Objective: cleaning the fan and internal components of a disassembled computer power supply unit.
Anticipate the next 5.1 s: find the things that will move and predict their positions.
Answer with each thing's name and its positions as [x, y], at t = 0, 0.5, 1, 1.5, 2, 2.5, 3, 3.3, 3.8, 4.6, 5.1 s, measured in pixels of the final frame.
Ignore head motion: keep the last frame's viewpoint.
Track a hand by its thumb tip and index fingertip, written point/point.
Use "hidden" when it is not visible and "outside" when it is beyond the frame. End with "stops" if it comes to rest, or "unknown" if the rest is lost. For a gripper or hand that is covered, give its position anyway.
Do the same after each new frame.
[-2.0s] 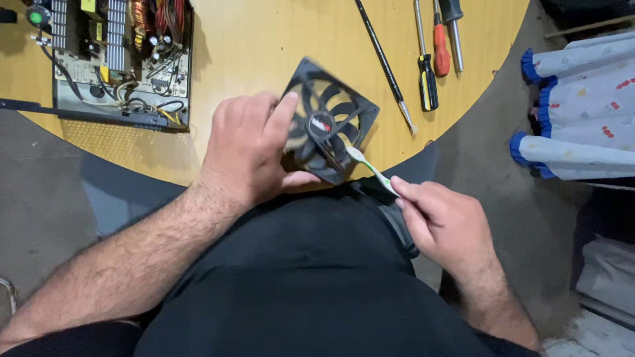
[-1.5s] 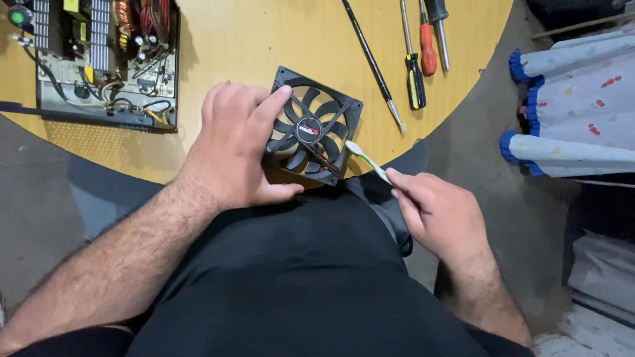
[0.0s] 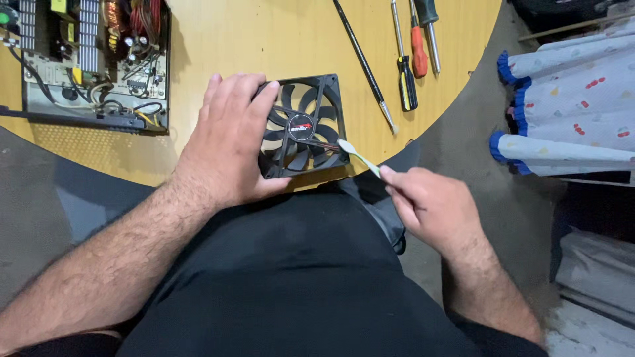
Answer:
green and white toothbrush: [378, 172] [385, 175] [373, 172] [367, 163] [398, 157] [376, 166] [397, 169] [388, 173] [388, 141] [373, 119] [394, 171]
left hand: [290, 185]/[278, 89] [290, 183]/[277, 88] [290, 181]/[277, 89] [287, 181]/[277, 88] [287, 178]/[273, 86] [289, 180]/[273, 87] [295, 186]/[270, 83] [284, 180]/[272, 82] [287, 179]/[266, 95] [289, 187]/[276, 91] [292, 184]/[275, 86]
right hand: [393, 190]/[385, 173] [396, 183]/[387, 174] [387, 185]/[375, 175] [386, 177]/[374, 167] [405, 170]/[397, 163] [387, 177]/[377, 172] [407, 178]/[399, 172] [401, 182]/[392, 174] [399, 152]/[394, 141] [385, 135]/[380, 122] [404, 184]/[396, 175]

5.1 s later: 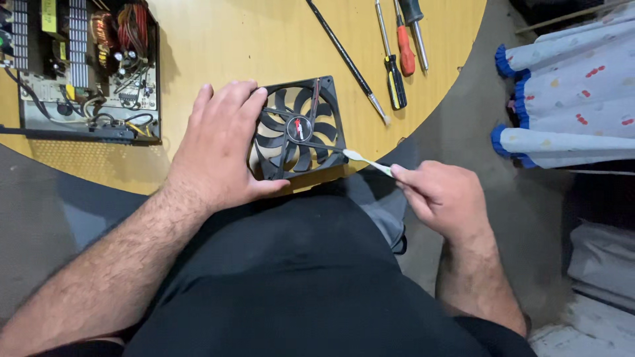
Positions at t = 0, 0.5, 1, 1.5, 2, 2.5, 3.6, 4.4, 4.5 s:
green and white toothbrush: [387, 171] [377, 174] [359, 177] [369, 167] [378, 161] [379, 149] [388, 96] [379, 150] [379, 146]
left hand: [285, 187]/[263, 93] [285, 187]/[265, 93] [285, 186]/[264, 94] [285, 186]/[265, 95] [284, 188]/[264, 96] [283, 188]/[265, 95] [283, 191]/[261, 99] [289, 182]/[246, 99] [291, 181]/[256, 114]
right hand: [398, 183]/[389, 174] [390, 181]/[380, 175] [375, 184]/[375, 186] [384, 176]/[382, 176] [392, 173]/[387, 163] [395, 154]/[390, 151] [406, 104]/[401, 96] [382, 164]/[374, 168] [382, 159]/[376, 164]

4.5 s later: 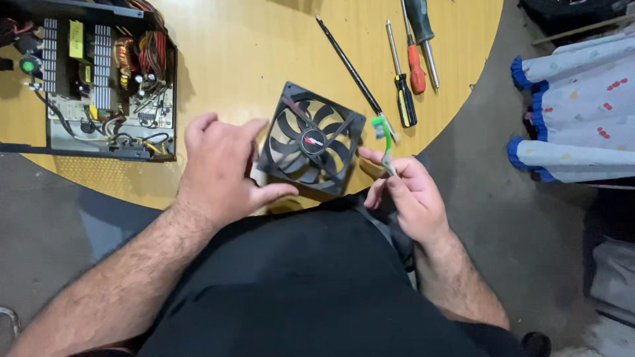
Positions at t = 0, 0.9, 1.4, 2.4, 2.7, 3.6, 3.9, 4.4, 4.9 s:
green and white toothbrush: [388, 164] [392, 191] [411, 187] [383, 179] [381, 175] [393, 188] [386, 184] [398, 188] [416, 180]
left hand: [299, 197]/[267, 130] [286, 205]/[286, 113] [299, 202]/[287, 104] [297, 202]/[283, 116] [297, 199]/[282, 115] [296, 200]/[281, 122] stops
right hand: [391, 177]/[385, 181] [404, 202]/[396, 185] [425, 209]/[413, 190] [397, 197]/[388, 181] [394, 192]/[390, 183] [409, 201]/[401, 191] [401, 200]/[393, 187] [410, 198]/[410, 198] [423, 190]/[413, 183]

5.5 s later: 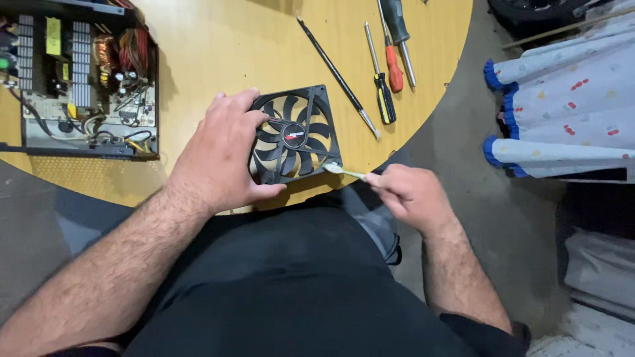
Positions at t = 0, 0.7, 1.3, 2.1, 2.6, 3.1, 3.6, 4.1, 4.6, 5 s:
black computer cooling fan: [294, 135] [293, 135] [293, 138] [296, 130] [297, 126] [298, 124] [297, 119] [296, 118] [286, 110] [296, 116]
green and white toothbrush: [364, 178] [376, 164] [392, 175] [315, 197] [328, 177] [339, 191] [330, 182] [403, 177] [354, 124] [351, 109]
left hand: [281, 192]/[264, 116] [281, 193]/[265, 119] [273, 201]/[272, 109] [277, 196]/[263, 103] [301, 192]/[280, 104] [308, 182]/[281, 109] [305, 181]/[278, 107] [305, 182]/[272, 96] [239, 165]/[245, 80] [199, 123]/[297, 121]
right hand: [379, 184]/[370, 182] [386, 170]/[382, 170] [401, 183]/[394, 177] [335, 210]/[320, 199] [345, 199]/[332, 178] [360, 227]/[346, 198] [357, 213]/[348, 203] [410, 196]/[411, 177] [368, 149]/[362, 135] [357, 136]/[356, 121]

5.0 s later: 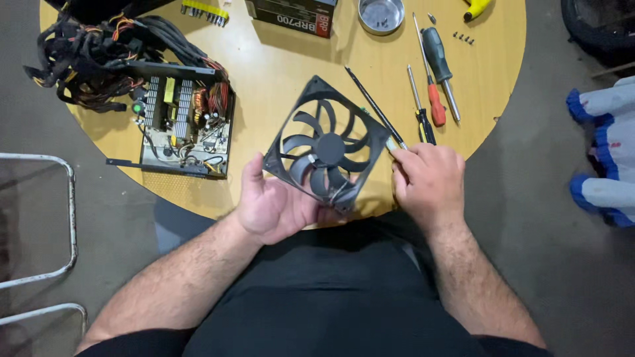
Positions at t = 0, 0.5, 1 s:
black computer cooling fan: [328, 147] [330, 164] [358, 244]
left hand: [253, 151]/[330, 150] [247, 175]/[333, 174] [238, 236]/[332, 225]
right hand: [395, 166]/[394, 153] [388, 193]/[396, 178] [407, 201]/[402, 191]

